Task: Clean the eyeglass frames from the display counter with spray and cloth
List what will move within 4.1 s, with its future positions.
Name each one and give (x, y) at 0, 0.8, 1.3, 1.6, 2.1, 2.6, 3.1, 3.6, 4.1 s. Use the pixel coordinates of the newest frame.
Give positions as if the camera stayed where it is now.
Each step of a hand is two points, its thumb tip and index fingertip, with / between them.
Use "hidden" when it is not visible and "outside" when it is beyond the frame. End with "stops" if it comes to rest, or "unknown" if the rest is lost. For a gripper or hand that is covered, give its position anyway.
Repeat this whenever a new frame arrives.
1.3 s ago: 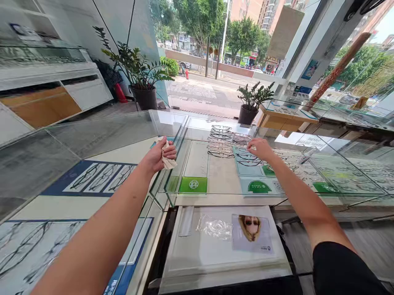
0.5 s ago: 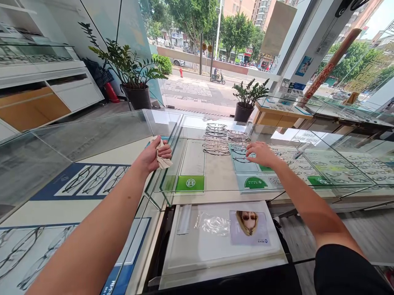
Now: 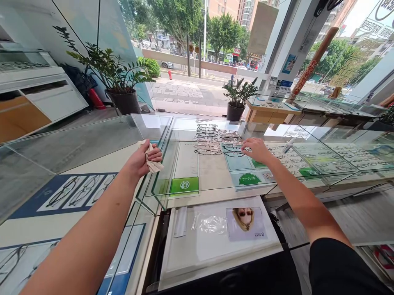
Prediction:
beige cleaning cloth: (153, 161) (151, 159) (151, 158) (163, 156) (171, 158) (180, 160) stops
thin metal-rimmed eyeglasses: hidden (258, 152) (257, 150) (257, 148) (236, 154) (229, 170) (233, 175) (234, 173) (241, 177)
left hand: (150, 140)/(152, 146) (149, 138)/(151, 145) (150, 139)/(152, 145) (164, 148)/(165, 141) (211, 154)/(205, 151) (235, 171)/(230, 173) (239, 171)/(231, 172) (229, 166)/(224, 168) (214, 159)/(212, 161)
right hand: (243, 150)/(242, 151) (265, 155)/(262, 156) (263, 151)/(260, 153) (264, 150)/(261, 152) (246, 153)/(241, 153) (235, 167)/(228, 164) (237, 169)/(234, 170) (242, 169)/(241, 170) (243, 172)/(244, 174)

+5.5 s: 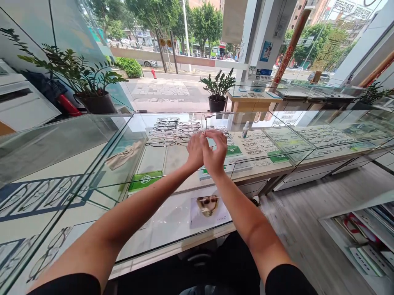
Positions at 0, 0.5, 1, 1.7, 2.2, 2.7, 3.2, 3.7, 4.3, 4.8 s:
small white spray bottle: (246, 129) (246, 129) (214, 122) (158, 159) (169, 163) (172, 165) (151, 160) (53, 163) (49, 165) (45, 169)
thin metal-rimmed eyeglasses: (205, 131) (215, 131) (224, 131) (196, 156) (183, 168) (186, 161) (191, 162) stops

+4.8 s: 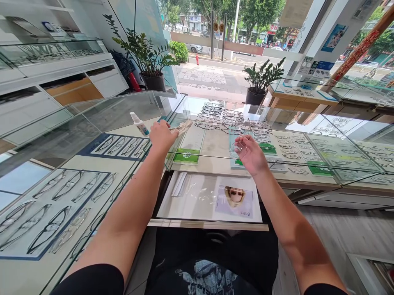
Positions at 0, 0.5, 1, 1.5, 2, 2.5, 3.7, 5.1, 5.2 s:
beige cleaning cloth: (182, 128) (182, 128) (191, 126) (224, 145) (224, 147) (230, 155) (231, 156) (228, 151) (228, 152)
thin metal-rimmed eyeglasses: (238, 145) (238, 145) (239, 145) (235, 147) (235, 149) (236, 152) (239, 153) (232, 151) hidden
left hand: (177, 132)/(168, 128) (177, 133)/(172, 132) (183, 111)/(182, 117) (224, 133)/(218, 139) (225, 134)/(218, 140) (233, 143)/(223, 148) (242, 152)/(240, 149) (230, 142)/(226, 153) (230, 143)/(228, 152)
right hand: (243, 137)/(244, 141) (243, 139)/(245, 140) (243, 137)/(245, 139) (240, 139)/(241, 142) (237, 141)/(240, 143) (240, 138)/(242, 141) (240, 138)/(242, 142) (232, 138)/(232, 142) (233, 138)/(234, 141)

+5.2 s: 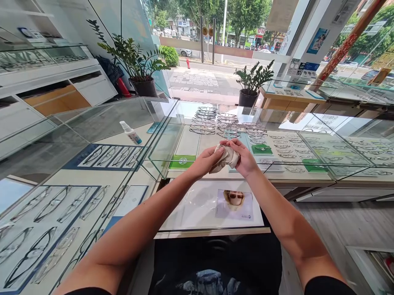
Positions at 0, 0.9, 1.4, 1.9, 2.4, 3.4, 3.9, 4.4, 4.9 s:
beige cleaning cloth: (225, 157) (224, 157) (228, 155) (225, 155) (222, 158) (224, 158) (215, 150) stops
left hand: (227, 148)/(226, 157) (229, 152)/(226, 156) (230, 151)/(231, 150) (233, 155)/(229, 153) (227, 148)/(225, 154) (223, 145)/(224, 154) (211, 136)/(213, 151) (221, 143)/(219, 144) (225, 147)/(221, 144)
right hand: (230, 143)/(231, 145) (225, 146)/(226, 149) (231, 140)/(233, 143) (229, 142)/(230, 145) (225, 145)/(224, 148) (229, 143)/(229, 146) (226, 149)/(227, 150) (224, 150)/(225, 151) (222, 153)/(222, 152)

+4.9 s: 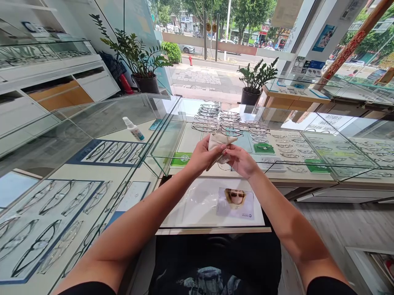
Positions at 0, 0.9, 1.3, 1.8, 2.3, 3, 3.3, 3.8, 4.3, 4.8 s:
beige cleaning cloth: (219, 146) (216, 151) (215, 149) (216, 152) (215, 150) (215, 147) (216, 151) (205, 141) (203, 141) (200, 141)
thin metal-rimmed eyeglasses: (225, 158) (223, 159) (224, 161) (223, 160) (221, 160) (219, 161) (219, 162) (232, 151) (224, 147) (225, 137)
left hand: (228, 145)/(223, 141) (219, 136)/(219, 147) (227, 147)/(222, 144) (220, 135)/(216, 148) unknown
right hand: (225, 151)/(224, 150) (222, 152)/(223, 152) (223, 152)/(223, 153) (221, 154)/(221, 156) (216, 157)/(216, 158) (220, 154)/(218, 152) (218, 155)/(217, 155) (238, 141)/(237, 145) (232, 149)/(234, 156) (235, 149)/(243, 132)

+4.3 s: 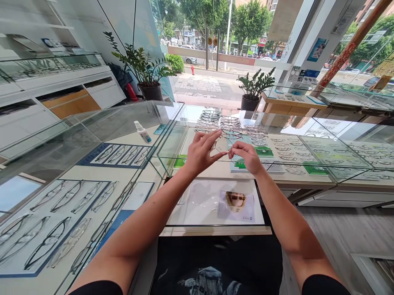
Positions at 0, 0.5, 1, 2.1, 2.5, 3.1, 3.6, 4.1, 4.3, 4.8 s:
beige cleaning cloth: (205, 142) (203, 142) (202, 139) (198, 144) stops
thin metal-rimmed eyeglasses: (225, 147) (225, 138) (225, 135) (221, 137) stops
left hand: (227, 154)/(221, 132) (223, 147)/(209, 127) (221, 141)/(206, 124) (216, 147)/(202, 129) (216, 149)/(200, 129) (216, 149)/(201, 128) (217, 148)/(202, 129) (216, 146)/(203, 129) (216, 146)/(202, 129) (216, 147)/(199, 129)
right hand: (231, 148)/(234, 155) (234, 148)/(242, 133) (233, 145)/(244, 131) (231, 147)/(242, 131) (230, 146)/(240, 133) (232, 146)/(242, 130) (230, 148)/(242, 132) stops

